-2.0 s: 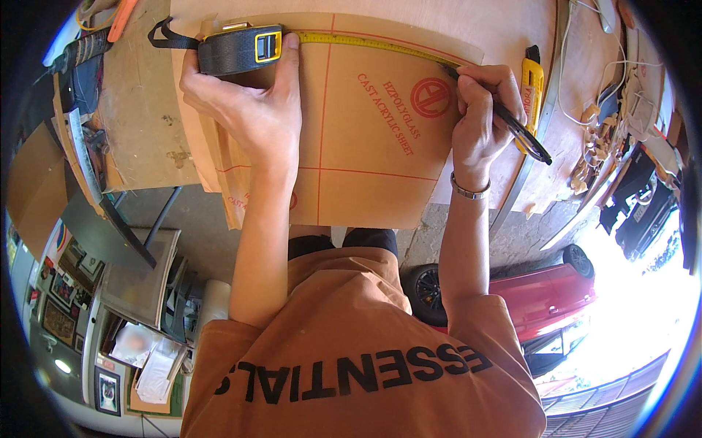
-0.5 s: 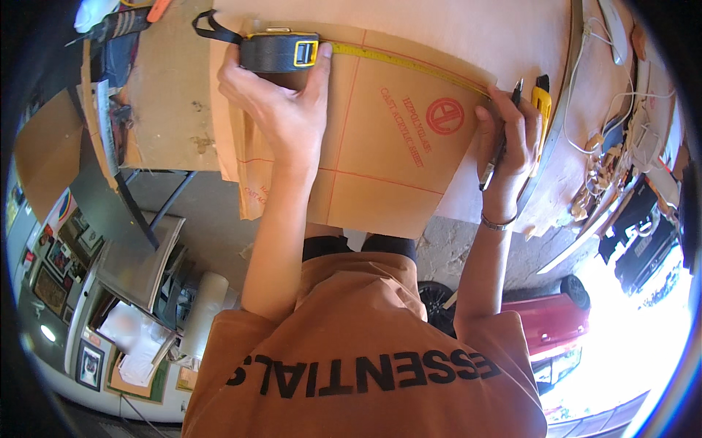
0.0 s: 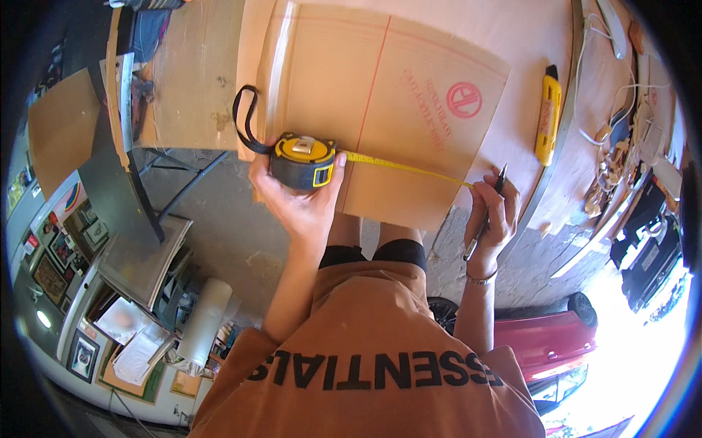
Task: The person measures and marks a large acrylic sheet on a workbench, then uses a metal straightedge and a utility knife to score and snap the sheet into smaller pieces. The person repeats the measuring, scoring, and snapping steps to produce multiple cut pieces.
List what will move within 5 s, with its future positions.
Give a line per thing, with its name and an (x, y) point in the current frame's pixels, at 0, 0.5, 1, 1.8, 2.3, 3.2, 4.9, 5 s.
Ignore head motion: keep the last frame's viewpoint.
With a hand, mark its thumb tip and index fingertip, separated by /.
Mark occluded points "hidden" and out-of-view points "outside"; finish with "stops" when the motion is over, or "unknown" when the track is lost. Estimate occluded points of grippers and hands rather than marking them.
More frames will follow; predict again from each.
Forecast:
black and yellow tape measure: (303, 162) (291, 118) (299, 111) (306, 114) (290, 120) (284, 117) (267, 135) (230, 133)
black pen: (486, 214) (477, 211) (472, 211) (474, 210) (463, 235) (467, 220) (461, 210) (462, 210)
left hand: (336, 152)/(266, 137) (323, 142)/(258, 135) (333, 140)/(264, 136) (337, 141)/(266, 137) (334, 141)/(263, 137) (332, 139)/(264, 137) (305, 151)/(245, 145) (270, 140)/(219, 138)
right hand: (475, 188)/(481, 181) (473, 182)/(474, 179) (461, 179)/(463, 178) (461, 177)/(467, 176) (450, 205)/(454, 199) (451, 191)/(448, 186) (446, 189)/(451, 181) (448, 186)/(454, 179)

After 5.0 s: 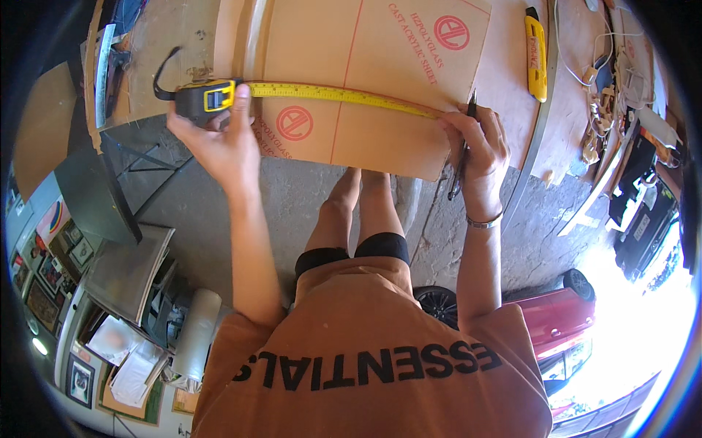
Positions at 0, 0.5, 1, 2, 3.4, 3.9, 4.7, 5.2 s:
black and yellow tape measure: (205, 99) (201, 78) (217, 78) (217, 134) (596, 66) stops
black pen: (463, 148) (464, 115) (471, 118) (528, 166) hidden hidden hidden hidden
wide silver metal straightedge: hidden hidden hidden hidden (626, 131) (626, 131) (632, 136) (661, 152)
scoring knife with white wrapped handle: hidden hidden hidden hidden hidden hidden (581, 173) (607, 187)
left hand: (248, 85)/(193, 91) (234, 71)/(181, 76) (246, 75)/(185, 79) (265, 128)/(170, 114) (304, 158)/(306, 163) (259, 175)/(263, 183) (247, 163)/(248, 168) (246, 160)/(249, 166)
right hand: (445, 125)/(450, 114) (423, 98)/(423, 88) (431, 100)/(433, 91) (513, 123)/(486, 89) (547, 90)/(553, 88) (607, 157)/(609, 162) (571, 172)/(583, 177) (600, 193)/(603, 200)

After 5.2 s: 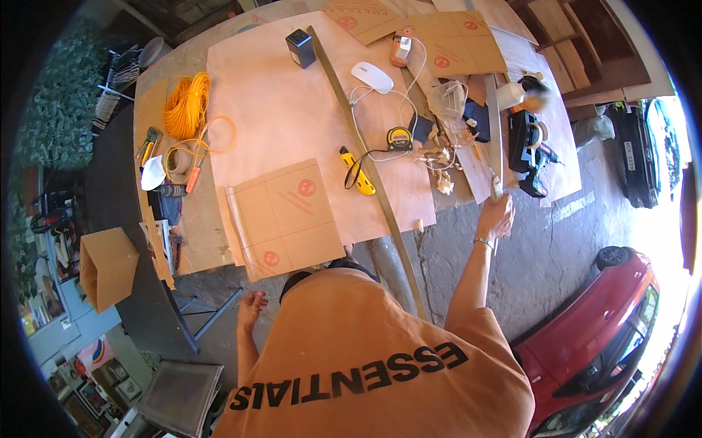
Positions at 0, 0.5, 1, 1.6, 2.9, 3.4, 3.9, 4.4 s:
wide silver metal straightedge: (494, 126) (504, 106) (512, 84) (444, 82) (297, 204) (297, 202) (295, 197) (294, 197)
scoring knife with white wrapped handle: (496, 188) (508, 194) (540, 186) (507, 193) (342, 304) (325, 276) stops
paper-covered acrylic offcut: (458, 44) (461, 37) (460, 24) outside hidden hidden hidden hidden
left hand: (260, 291)/(264, 295) (233, 275)/(238, 277) (264, 261)/(265, 262) (266, 262)/(269, 261) (307, 217)/(289, 171) stops
right hand: (493, 197)/(499, 200) (500, 204)/(510, 206) (528, 196)/(538, 198) (488, 203)/(502, 202) (330, 299)/(343, 295) (321, 279)/(332, 254) (321, 275)/(332, 253) (318, 274)/(331, 255)

